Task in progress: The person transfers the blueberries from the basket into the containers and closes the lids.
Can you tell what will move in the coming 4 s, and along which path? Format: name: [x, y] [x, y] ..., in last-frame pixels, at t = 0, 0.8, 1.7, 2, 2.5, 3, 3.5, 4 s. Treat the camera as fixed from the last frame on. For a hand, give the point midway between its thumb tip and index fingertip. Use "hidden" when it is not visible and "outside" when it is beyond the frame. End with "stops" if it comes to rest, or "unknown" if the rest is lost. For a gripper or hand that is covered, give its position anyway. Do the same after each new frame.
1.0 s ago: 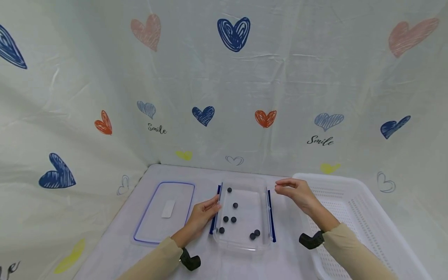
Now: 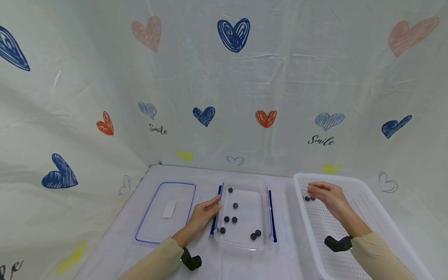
blueberry: [313, 198] [313, 198] [313, 198] [312, 197] [313, 197] [318, 196] [320, 193] [318, 190]
right hand: [308, 188] [317, 195] [316, 199] [316, 199] [316, 200] [320, 199] [321, 195] [322, 191]

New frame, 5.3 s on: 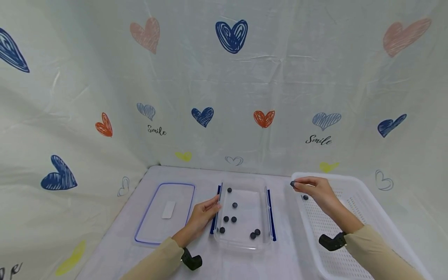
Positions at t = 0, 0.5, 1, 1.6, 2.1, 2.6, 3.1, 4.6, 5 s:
blueberry: [293, 184] [281, 184] [270, 187] [262, 192] [252, 227] stops
right hand: [294, 185] [282, 185] [270, 188] [262, 193] [264, 193] [284, 187] [300, 184] [311, 194] [310, 197]

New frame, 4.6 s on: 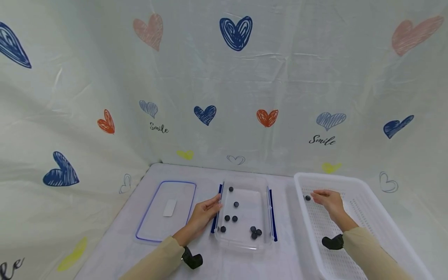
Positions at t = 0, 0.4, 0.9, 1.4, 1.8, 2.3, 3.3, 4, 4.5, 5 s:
blueberry: [307, 198] [307, 198] [307, 198] [306, 198] [310, 196] [313, 194] [305, 182] [282, 184] [255, 205] [255, 205]
right hand: [313, 194] [313, 198] [310, 199] [309, 200] [311, 199] [314, 195] [306, 184] [280, 185] [265, 191] [286, 182]

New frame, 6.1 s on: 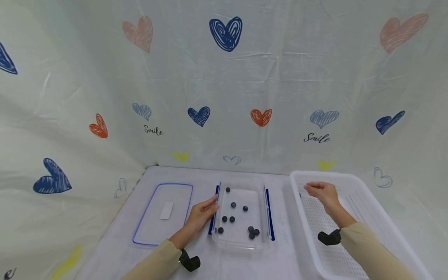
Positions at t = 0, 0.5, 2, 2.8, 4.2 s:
blueberry: [300, 195] hidden hidden [304, 188] [272, 190]
right hand: [306, 187] [301, 195] [301, 199] [305, 189] [272, 192]

